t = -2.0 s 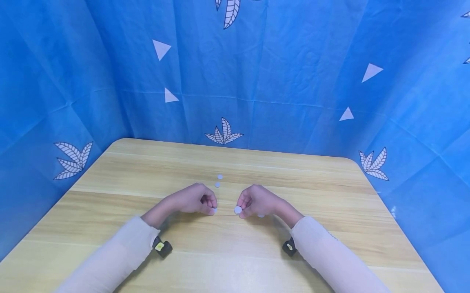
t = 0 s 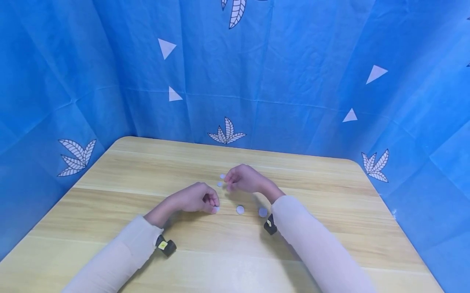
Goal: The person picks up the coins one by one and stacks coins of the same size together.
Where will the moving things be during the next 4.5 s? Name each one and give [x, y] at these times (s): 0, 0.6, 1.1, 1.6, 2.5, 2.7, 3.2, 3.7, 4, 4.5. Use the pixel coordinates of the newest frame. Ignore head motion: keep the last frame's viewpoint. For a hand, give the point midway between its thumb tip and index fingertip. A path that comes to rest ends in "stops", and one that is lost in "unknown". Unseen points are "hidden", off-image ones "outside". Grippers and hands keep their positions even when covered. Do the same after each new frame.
small silver coin: [220, 184] [220, 184] [220, 185] [220, 185] [221, 183] [223, 182] [227, 184] [231, 187] [232, 191] [231, 198]
right hand: [223, 186] [219, 184] [216, 185] [216, 185] [219, 183] [221, 183] [226, 183] [229, 187] [231, 190] [229, 198]

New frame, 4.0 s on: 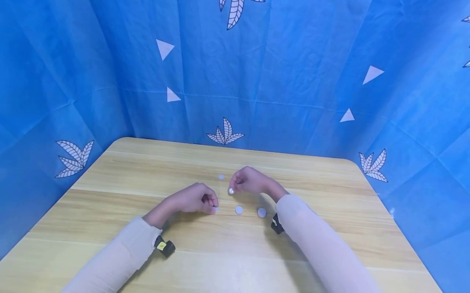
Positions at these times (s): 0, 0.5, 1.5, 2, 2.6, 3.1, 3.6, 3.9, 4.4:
small silver coin: [231, 191] [230, 198] [220, 207] [217, 208] stops
right hand: [230, 191] [228, 198] [218, 206] [216, 208] stops

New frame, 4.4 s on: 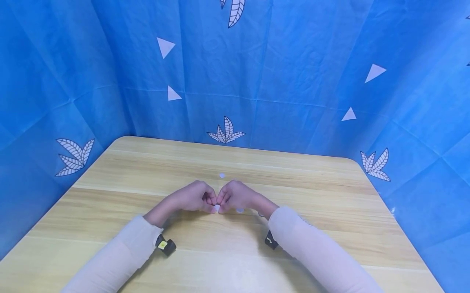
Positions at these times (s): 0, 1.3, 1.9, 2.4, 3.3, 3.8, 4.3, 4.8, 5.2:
left hand: [211, 210] [207, 194] [211, 178] [215, 175] [218, 176] [219, 176] [219, 176] [219, 173] [217, 168]

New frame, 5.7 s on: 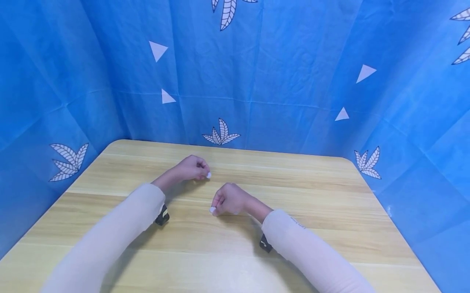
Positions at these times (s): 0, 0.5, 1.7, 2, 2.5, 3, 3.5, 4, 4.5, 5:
small silver coin: [209, 175] [203, 182] [203, 202] [205, 203] [208, 206] [211, 209] [212, 209] [213, 209] [213, 209] hidden
left hand: [205, 174] [200, 180] [200, 201] [201, 203] [204, 206] [206, 209] [207, 209] [205, 209] [206, 213] unknown

